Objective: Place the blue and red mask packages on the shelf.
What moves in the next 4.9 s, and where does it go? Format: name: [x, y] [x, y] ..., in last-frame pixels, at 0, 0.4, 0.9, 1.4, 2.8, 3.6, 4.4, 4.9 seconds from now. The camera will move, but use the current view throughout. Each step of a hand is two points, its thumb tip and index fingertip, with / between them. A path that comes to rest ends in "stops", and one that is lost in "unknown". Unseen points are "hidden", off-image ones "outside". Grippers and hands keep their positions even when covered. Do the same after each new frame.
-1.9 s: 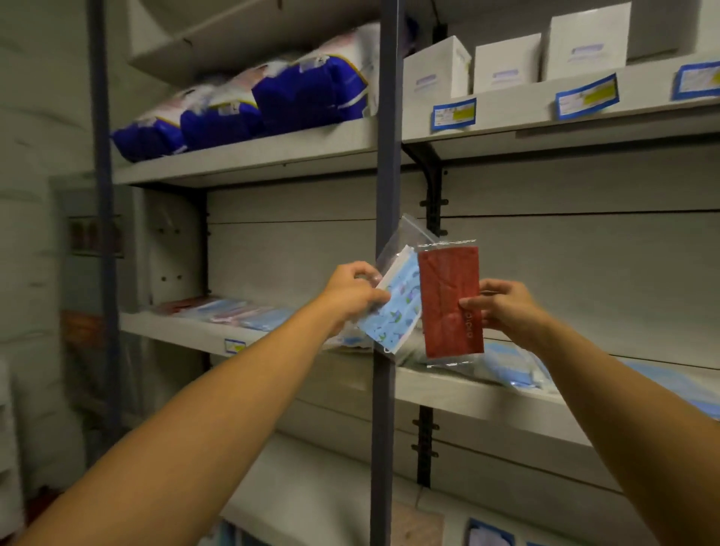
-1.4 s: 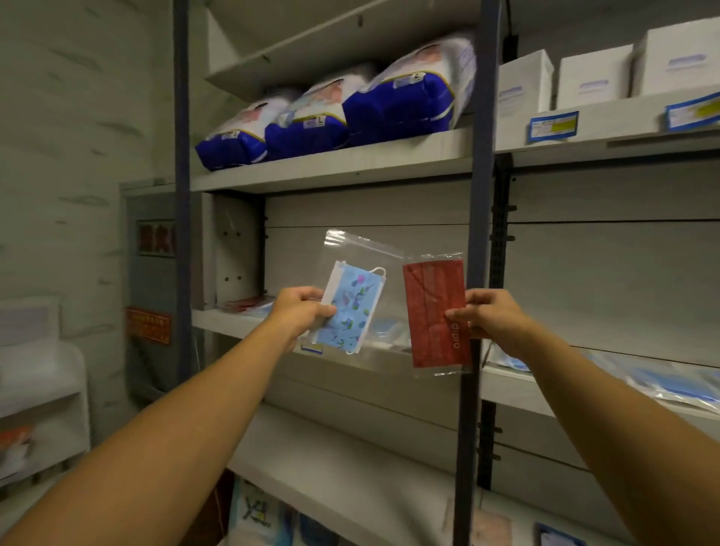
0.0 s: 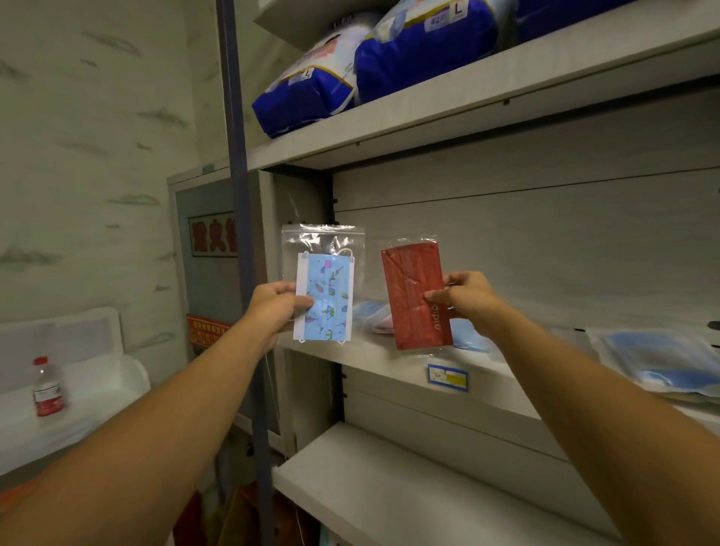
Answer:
patterned blue mask in clear bag: [324, 290] [318, 282] [320, 273] [340, 287] [352, 311] stops
red mask in clear wrapper: [416, 295] [395, 287] [393, 271] [395, 269] [404, 275] [340, 315] [335, 308] [335, 308]
left hand: [313, 302]/[308, 294] [308, 294]/[306, 287] [316, 282]/[314, 276] [343, 290]/[341, 285] [332, 287]/[335, 277] [288, 291]/[296, 280] [348, 297]/[350, 294] [386, 299]/[390, 294]
right hand: [425, 296]/[430, 291] [397, 286]/[402, 280] [380, 271]/[385, 266] [380, 268]/[380, 261] [381, 274]/[381, 271] [320, 298]/[343, 299] [387, 310]/[399, 302] [447, 325]/[458, 316]

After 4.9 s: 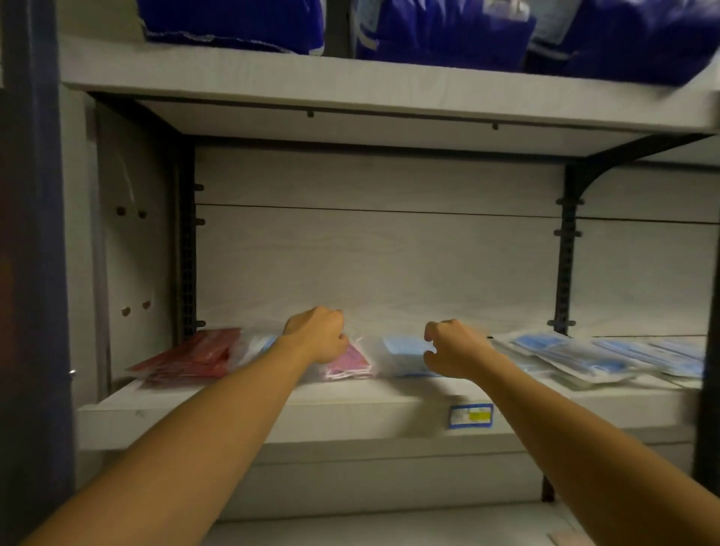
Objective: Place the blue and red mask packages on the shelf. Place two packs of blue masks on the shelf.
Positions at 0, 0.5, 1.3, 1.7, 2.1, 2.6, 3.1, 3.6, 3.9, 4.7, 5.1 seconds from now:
pack of blue masks with label: hidden hidden [709, 363] [709, 363] [709, 363] [709, 363] [709, 363] [709, 363] [701, 364] outside outside
left hand: [342, 330]/[336, 323] [431, 359]/[423, 347] [625, 430]/[602, 417] outside outside outside [716, 343]/[715, 347] outside/[690, 345] [717, 349]/[666, 343] outside outside
right hand: [430, 352]/[431, 340] [550, 380]/[546, 365] outside outside outside outside outside outside outside outside outside

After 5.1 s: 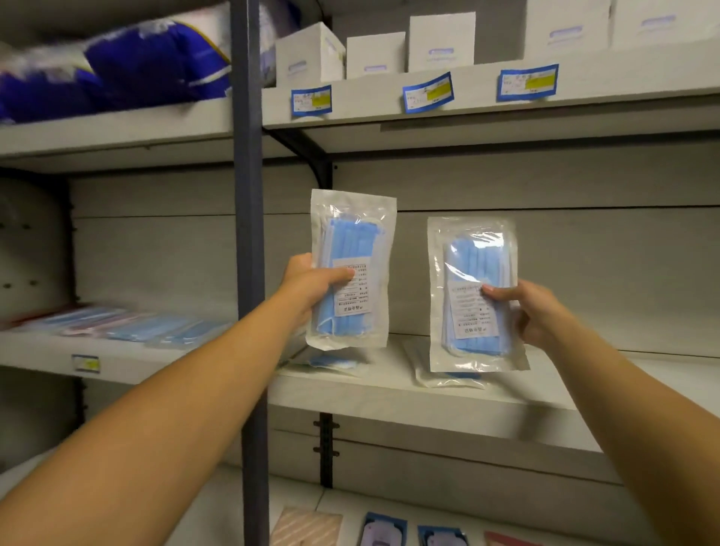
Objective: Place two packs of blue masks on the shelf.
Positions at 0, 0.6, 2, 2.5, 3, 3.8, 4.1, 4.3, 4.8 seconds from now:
pack of blue masks with label: [351, 270] [239, 266] outside [69, 261] [136, 267] [149, 277] [154, 277] [165, 275] [228, 311]
pack of blue masks with label: [475, 295] [355, 283] [101, 295] [152, 262] [200, 286] [217, 327] [220, 329] [223, 336] [223, 336]
left hand: [354, 275]/[344, 263] [241, 272]/[231, 257] [8, 300]/[8, 290] [80, 262]/[82, 254] [140, 266]/[145, 260] [153, 274]/[158, 266] [157, 273]/[163, 268] [167, 269]/[172, 267] [222, 300]/[231, 298]
right hand: [479, 296]/[484, 291] [365, 290]/[367, 274] [127, 301]/[149, 286] [174, 263]/[192, 262] [215, 277]/[239, 281] [235, 326]/[259, 326] [235, 321]/[272, 326] [254, 298]/[277, 304] [256, 282]/[260, 286]

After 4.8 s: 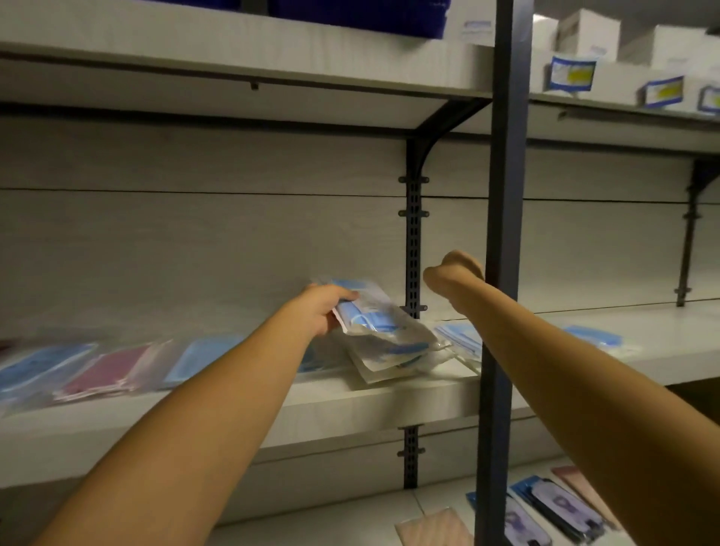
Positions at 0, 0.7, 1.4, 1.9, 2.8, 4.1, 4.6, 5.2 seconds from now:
pack of blue masks with label: [369, 315] [385, 333] [352, 351] stops
left hand: [358, 303]/[350, 300] [368, 314]/[342, 316] [302, 336]/[298, 329] [291, 405]/[289, 394] [522, 391]/[519, 400] [501, 319]/[498, 322] [469, 309]/[467, 315] [463, 317]/[440, 330]
right hand: [431, 277]/[440, 281] [430, 290]/[434, 291] [428, 327]/[424, 311] [471, 388]/[465, 356] [656, 406]/[648, 392] [591, 319]/[586, 314] [551, 308]/[550, 304] [541, 319]/[540, 317]

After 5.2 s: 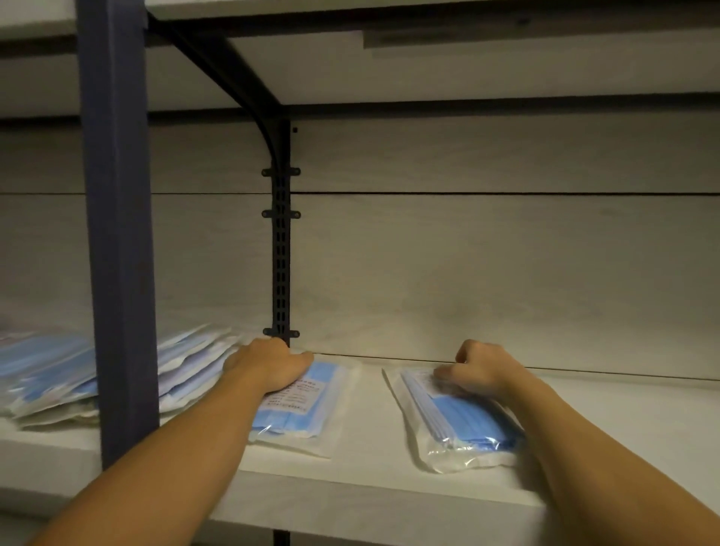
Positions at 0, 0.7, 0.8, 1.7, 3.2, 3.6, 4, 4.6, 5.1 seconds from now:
pack of blue masks with label: [302, 402] [311, 391] [317, 385] [317, 393] [89, 375] hidden hidden outside outside
pack of blue masks with label: [459, 419] [459, 419] [459, 419] [456, 402] [352, 355] outside outside outside outside
left hand: [309, 354]/[284, 366] [322, 355]/[300, 359] [321, 344]/[304, 348] [331, 354]/[314, 360] [172, 318]/[151, 290] outside outside outside outside
right hand: [433, 375]/[456, 371] [427, 390]/[456, 359] [425, 390]/[461, 365] [440, 376]/[454, 378] [364, 330]/[365, 299] [145, 387]/[181, 336] outside outside outside

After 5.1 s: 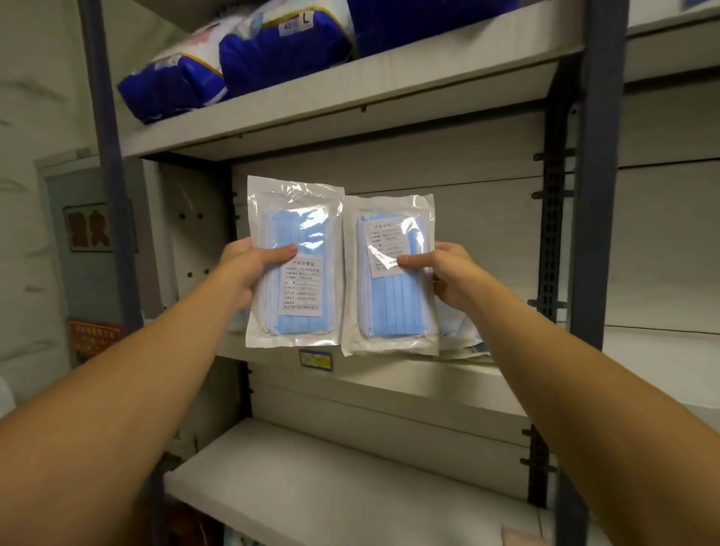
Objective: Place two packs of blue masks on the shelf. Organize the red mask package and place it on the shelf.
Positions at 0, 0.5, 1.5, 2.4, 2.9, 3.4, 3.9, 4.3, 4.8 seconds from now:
pack of blue masks with label: [295, 263] [319, 251] [380, 253] [466, 297] [473, 308] [466, 305] stops
pack of blue masks with label: [389, 275] [414, 264] [426, 308] [430, 321] [430, 321] [430, 321] [430, 321] [430, 321] hidden
left hand: [300, 252]/[288, 245] [317, 238]/[313, 238] [371, 239]/[373, 242] [461, 284]/[442, 279] [465, 291]/[438, 289] [425, 287]/[419, 294] [330, 294]/[330, 293] [257, 305]/[259, 298] [162, 313]/[171, 307]
right hand: [397, 265]/[404, 256] [439, 248]/[454, 250] [465, 298]/[507, 301] [516, 254]/[529, 261] [520, 264]/[532, 272] [490, 274]/[503, 280] [416, 281]/[428, 283] [344, 294]/[354, 289] [251, 307]/[266, 296]

